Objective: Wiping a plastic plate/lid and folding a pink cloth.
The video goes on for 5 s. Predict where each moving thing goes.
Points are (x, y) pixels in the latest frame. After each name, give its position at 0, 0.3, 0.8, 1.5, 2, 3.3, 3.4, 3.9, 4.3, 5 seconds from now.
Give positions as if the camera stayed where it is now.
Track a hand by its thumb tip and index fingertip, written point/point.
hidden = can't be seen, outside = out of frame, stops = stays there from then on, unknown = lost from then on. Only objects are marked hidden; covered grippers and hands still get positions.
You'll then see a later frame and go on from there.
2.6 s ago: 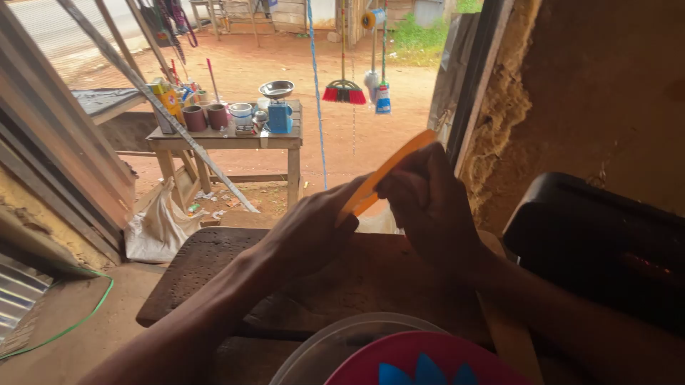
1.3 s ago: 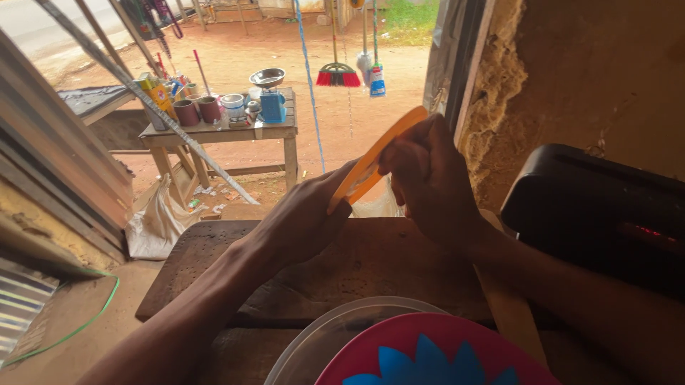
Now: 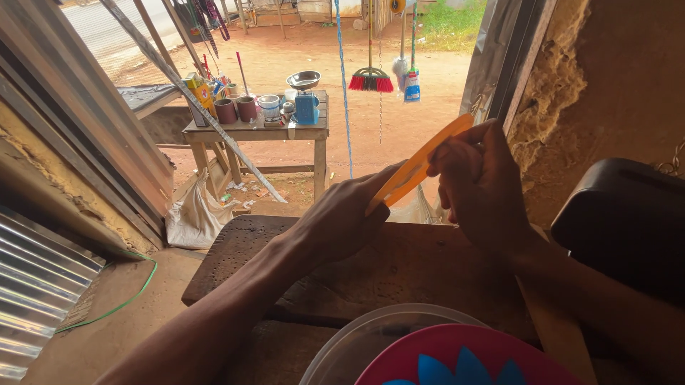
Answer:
orange plastic lid: (415, 166) (418, 163) (418, 166) (424, 162) (424, 167) (414, 128) (408, 116) (390, 113) (426, 151) (413, 120)
pink cloth: (458, 158) (440, 180) (460, 159) (475, 149) (465, 158) (415, 191) (420, 186) (422, 181) (446, 169) (449, 165)
left hand: (384, 208)/(410, 159) (385, 208)/(410, 165) (386, 210)/(409, 160) (389, 201)/(408, 172) (389, 204)/(407, 177) (396, 208)/(404, 163) (393, 195)/(398, 155) (381, 185)/(388, 157) (389, 210)/(413, 163) (370, 183)/(383, 170)
right hand: (443, 155)/(455, 150) (422, 176)/(432, 165) (445, 153)/(456, 151) (463, 140)/(471, 141) (452, 156)/(466, 149) (400, 192)/(411, 178) (400, 186)/(413, 174) (404, 177)/(412, 169) (423, 167)/(450, 153) (426, 159)/(454, 159)

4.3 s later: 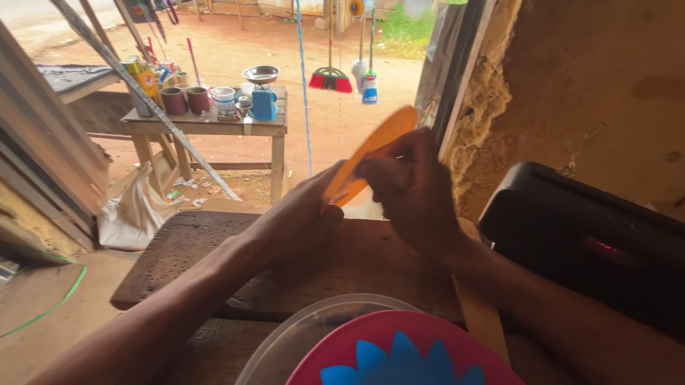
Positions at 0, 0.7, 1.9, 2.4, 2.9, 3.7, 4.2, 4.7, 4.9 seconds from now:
orange plastic lid: (369, 153) (355, 122) (324, 109) (353, 126) (342, 127) (346, 129) (337, 127) (315, 128) (310, 125)
pink cloth: (385, 171) (389, 167) (363, 187) (363, 194) (357, 198) (355, 191) (358, 191) (360, 192) (363, 179)
left hand: (333, 210)/(357, 164) (314, 183)/(328, 170) (310, 151)/(328, 141) (338, 174)/(349, 152) (328, 169)/(339, 166) (325, 160)/(345, 173) (317, 158)/(336, 159) (307, 154)/(321, 147) (292, 149)/(304, 140)
right hand: (364, 168)/(389, 156) (368, 160)/(394, 161) (343, 186)/(367, 178) (335, 199)/(355, 185) (336, 200)/(358, 179) (333, 195)/(357, 175) (336, 193)/(358, 177) (345, 190)/(354, 176) (341, 174)/(351, 170)

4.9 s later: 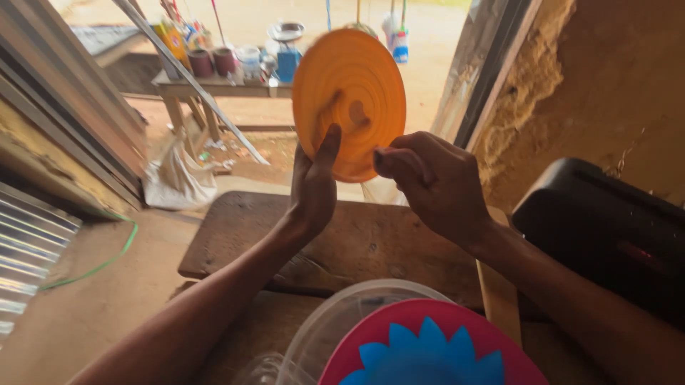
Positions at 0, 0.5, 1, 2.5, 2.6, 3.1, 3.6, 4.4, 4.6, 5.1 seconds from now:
orange plastic lid: (350, 105) outside outside (385, 116) (376, 139) (376, 175) (328, 228) stops
pink cloth: (401, 164) (463, 4) outside (406, 100) (406, 122) (415, 143) (385, 159) (362, 159) (365, 159) (345, 148)
left hand: (331, 128)/(341, 118) outside outside (368, 117)/(357, 109) (355, 138)/(355, 122) (349, 148)/(357, 121) (315, 166)/(316, 169) (331, 124)/(338, 134) (340, 127)/(346, 132) (334, 136)/(334, 137)
right hand: (381, 158)/(389, 153) outside/(438, 11) outside (393, 103)/(400, 91) (390, 123)/(400, 116) (415, 138)/(409, 136) (400, 164)/(388, 144) (390, 155)/(381, 155) (393, 154)/(381, 158) (365, 186)/(371, 142)

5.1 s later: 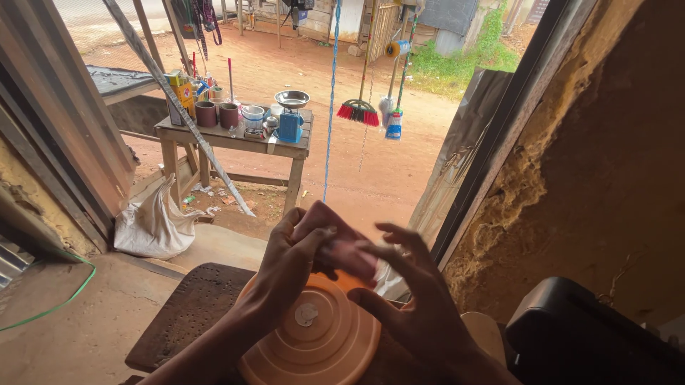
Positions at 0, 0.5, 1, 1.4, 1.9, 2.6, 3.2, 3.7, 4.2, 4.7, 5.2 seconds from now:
pink cloth: (336, 244) (348, 256) (347, 249) (348, 248) (345, 249) (343, 263) (362, 250) (391, 240) (386, 244) (370, 247) (378, 251)
left hand: (326, 228)/(325, 227) (331, 224)/(332, 219) (320, 231)/(343, 215) (320, 224)/(340, 230) (317, 220)/(337, 230) (337, 227)/(336, 246) (353, 250)/(363, 240) (381, 285)/(377, 221) (376, 283)/(381, 230) (372, 266)/(364, 260) (368, 260)/(368, 243)
right hand: (354, 292)/(365, 245) (368, 278)/(361, 261) (367, 281)/(363, 258) (355, 301)/(344, 285) (357, 295)/(350, 284) (358, 296)/(361, 270) (340, 316)/(360, 242) (399, 249)/(397, 233) (392, 255)/(392, 233) (369, 277)/(369, 255) (380, 271)/(376, 258)

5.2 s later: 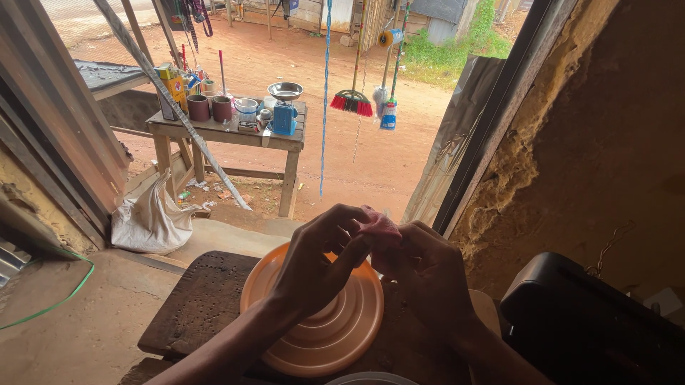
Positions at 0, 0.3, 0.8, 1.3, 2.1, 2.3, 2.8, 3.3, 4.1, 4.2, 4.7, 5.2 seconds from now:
pink cloth: (379, 232) (374, 232) (366, 232) (369, 224) (367, 215) (377, 224) (373, 235) (368, 233) (370, 230) (377, 223) (383, 210) (366, 232)
left hand: (370, 240)/(369, 224) (364, 238)/(367, 228) (354, 231)/(355, 230) (346, 226)/(360, 215) (323, 207)/(327, 200) (344, 218)/(350, 212) (357, 232)/(361, 220) (368, 235)/(360, 233) (370, 240)/(365, 233) (368, 231)/(375, 203) (364, 238)/(360, 194) (343, 236)/(359, 208)
right hand: (382, 251)/(377, 239) (377, 253)/(377, 235) (362, 262)/(359, 226) (372, 264)/(359, 222) (401, 233)/(407, 228) (391, 237)/(400, 234) (386, 242)/(381, 229) (383, 244)/(381, 222) (373, 253)/(377, 242) (372, 251)/(372, 229) (371, 258)/(367, 216) (387, 245)/(384, 232)

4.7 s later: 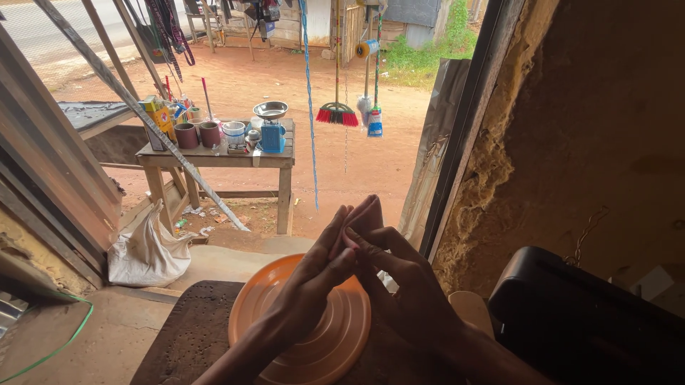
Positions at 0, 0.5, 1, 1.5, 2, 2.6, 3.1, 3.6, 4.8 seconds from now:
pink cloth: (362, 222) (348, 246) (353, 257) (359, 253) (355, 254) (374, 255) (358, 235) (356, 240) (344, 256)
left hand: (346, 252)/(340, 209) (327, 253)/(340, 223) (344, 250)/(348, 240) (344, 248)/(339, 230) (345, 249)/(336, 242) (371, 278)/(361, 261) (352, 254)/(351, 234) (359, 263)/(350, 249) (353, 263)/(346, 247)
right hand: (354, 271)/(346, 231) (370, 256)/(366, 244) (375, 239)/(369, 240) (382, 240)/(381, 237) (363, 260)/(379, 247) (371, 250)/(389, 251) (361, 263)/(363, 238) (361, 270)/(359, 235) (351, 279)/(360, 248)

